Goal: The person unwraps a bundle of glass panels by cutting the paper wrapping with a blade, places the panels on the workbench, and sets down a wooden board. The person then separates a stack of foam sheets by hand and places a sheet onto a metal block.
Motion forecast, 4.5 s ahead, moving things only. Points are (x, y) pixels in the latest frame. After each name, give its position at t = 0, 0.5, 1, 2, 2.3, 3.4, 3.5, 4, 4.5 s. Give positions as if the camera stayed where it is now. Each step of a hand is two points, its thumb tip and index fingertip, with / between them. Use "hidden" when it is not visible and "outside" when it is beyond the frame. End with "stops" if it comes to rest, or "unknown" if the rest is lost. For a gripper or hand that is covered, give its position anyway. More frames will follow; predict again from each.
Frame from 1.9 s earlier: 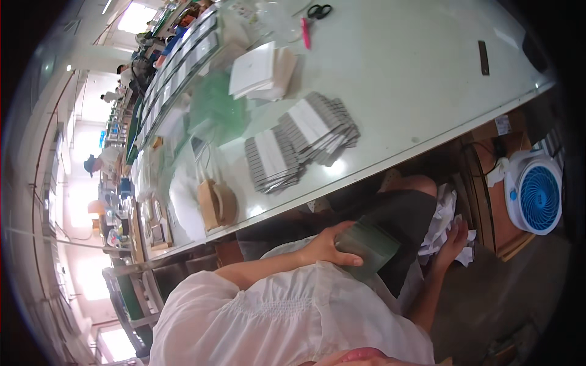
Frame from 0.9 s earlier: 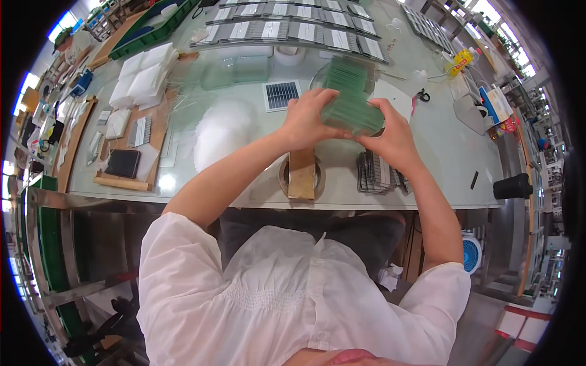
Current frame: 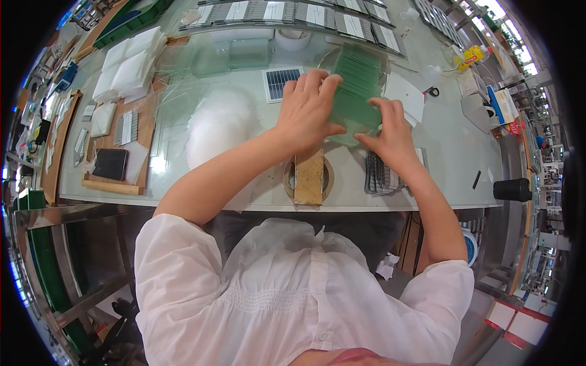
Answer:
wooden board with raised rim: hidden hidden hidden (194, 260) (194, 260) (186, 234) (188, 229) (179, 275) (177, 286)
wooden board with raised rim: hidden hidden hidden hidden hidden (181, 231) (183, 225) (180, 266) (187, 241)
left hand: (340, 129)/(335, 81) (354, 126)/(352, 77) (338, 132)/(328, 72) (247, 184)/(245, 173) (239, 187)/(235, 177) (175, 247)/(172, 244) (182, 244)/(178, 240) (184, 280)/(176, 275) (183, 254)/(177, 254)
right hand: (364, 137)/(375, 102) (355, 124)/(381, 94) (363, 128)/(382, 93) (370, 240)/(376, 225) (424, 185)/(432, 175) (422, 235)/(421, 218) (357, 246)/(347, 234) (199, 236)/(190, 227) (227, 234)/(216, 227)

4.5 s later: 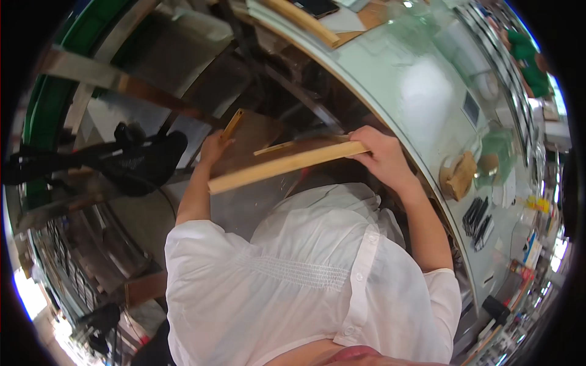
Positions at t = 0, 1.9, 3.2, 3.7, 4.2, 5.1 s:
wooden board with raised rim: (288, 160) (534, 273) (499, 283) (486, 263) (477, 252) (499, 252)
wooden board with raised rim: (247, 134) hidden hidden hidden hidden (259, 130)
right hand: (353, 156)/(353, 142) (509, 341)/(513, 329) (470, 324)/(475, 317) (471, 300)/(473, 296) (469, 293)/(468, 289) (494, 233)/(500, 229)

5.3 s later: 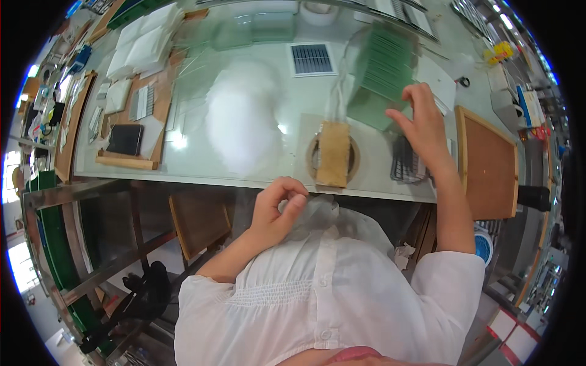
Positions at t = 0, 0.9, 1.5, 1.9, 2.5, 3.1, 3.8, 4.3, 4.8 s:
stack of white foam sheets: (118, 96) (118, 96) (118, 96) (118, 96) (118, 93) (122, 89) (91, 113) (109, 93) (112, 102)
left hand: (300, 195)/(301, 195) (265, 179)/(260, 175) (250, 180)/(246, 170) (153, 102)/(148, 98) (125, 102)/(120, 97) (123, 95)/(121, 92) (97, 108)/(98, 111) (112, 96)/(108, 100) (106, 129)/(94, 139)
right hand: (397, 107)/(406, 96) (417, 124)/(411, 113) (403, 105)/(402, 96) (396, 109)/(396, 102) (399, 112)/(405, 96) (415, 122)/(417, 105) (429, 121)/(430, 104) (423, 128)/(422, 111) (418, 131)/(415, 116)

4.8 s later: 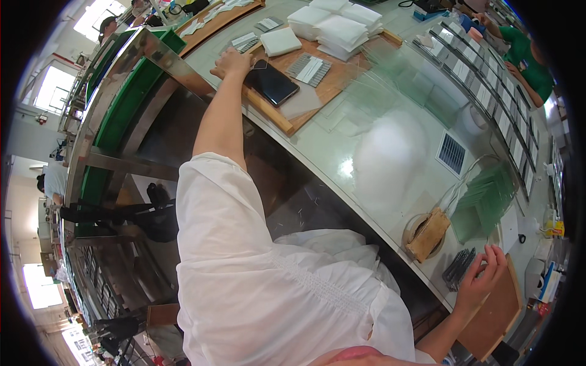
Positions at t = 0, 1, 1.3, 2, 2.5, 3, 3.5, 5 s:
single clear glass pane: (233, 66) (415, 221) (430, 247) (442, 265) (452, 303) (445, 264) (436, 258) (439, 279)
left hand: (248, 56)/(230, 54) (421, 212)/(425, 183) (435, 238)/(450, 214) (445, 280)/(467, 255) (441, 315)/(463, 296) (450, 270)/(468, 248) (447, 259)/(460, 244) (440, 262)/(453, 259)
right hand: (482, 257)/(488, 247) (398, 261)/(437, 231) (423, 268)/(443, 251) (425, 295)/(436, 295) (445, 304)/(452, 304) (415, 311)/(417, 314) (409, 340)/(412, 338) (449, 290)/(447, 288)

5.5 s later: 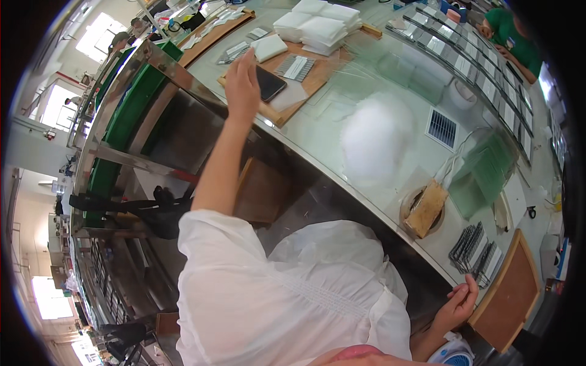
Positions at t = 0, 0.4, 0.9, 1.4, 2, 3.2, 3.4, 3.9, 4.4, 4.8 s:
stack of white foam sheets: (268, 48) (268, 48) (268, 48) (274, 47) (374, 124) (459, 274) (457, 274) (448, 301) (440, 294) (442, 293)
single clear glass pane: (241, 71) (238, 68) (238, 59) hidden hidden hidden hidden hidden hidden hidden
left hand: (254, 67)/(254, 52) (246, 68)/(248, 59) (257, 50)/(245, 53) (270, 46)/(258, 46) (351, 136)/(332, 93) (435, 292)/(461, 269) (427, 305)/(453, 302) (434, 308)/(451, 295) (416, 300)/(438, 290) (420, 299)/(440, 297)
right hand: (466, 286)/(469, 275) (463, 280)/(462, 269) (467, 272)/(466, 263) (466, 272)/(465, 261) (442, 254)/(453, 238) (434, 307)/(473, 289) (459, 323)/(478, 281) (441, 315)/(461, 311) (446, 297)/(457, 288) (431, 290)/(454, 298)

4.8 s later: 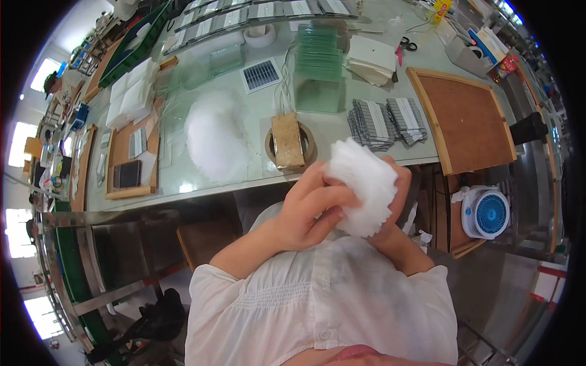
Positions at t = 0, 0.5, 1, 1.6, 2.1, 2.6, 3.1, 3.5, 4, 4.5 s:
stack of white foam sheets: (363, 186) (347, 176) (350, 167) (361, 173) (354, 172) (354, 179) (341, 176) (342, 184) (355, 181) (350, 172)
left hand: (344, 211)/(353, 192) (330, 240)/(337, 179) (356, 229)/(353, 184) (350, 201)/(344, 156) (352, 212)/(346, 186) (335, 205)/(341, 157) (344, 248)/(336, 204) (325, 219)/(331, 169) (345, 213)/(362, 176) (339, 224)/(345, 161)
right hand: (348, 194)/(377, 178) (349, 193)/(367, 192) (370, 169)/(377, 163) (346, 193)/(367, 192) (359, 169)/(371, 159) (336, 203)/(362, 205) (346, 197)/(365, 180) (369, 199)/(380, 193) (364, 198)/(377, 188) (367, 199)/(374, 198)

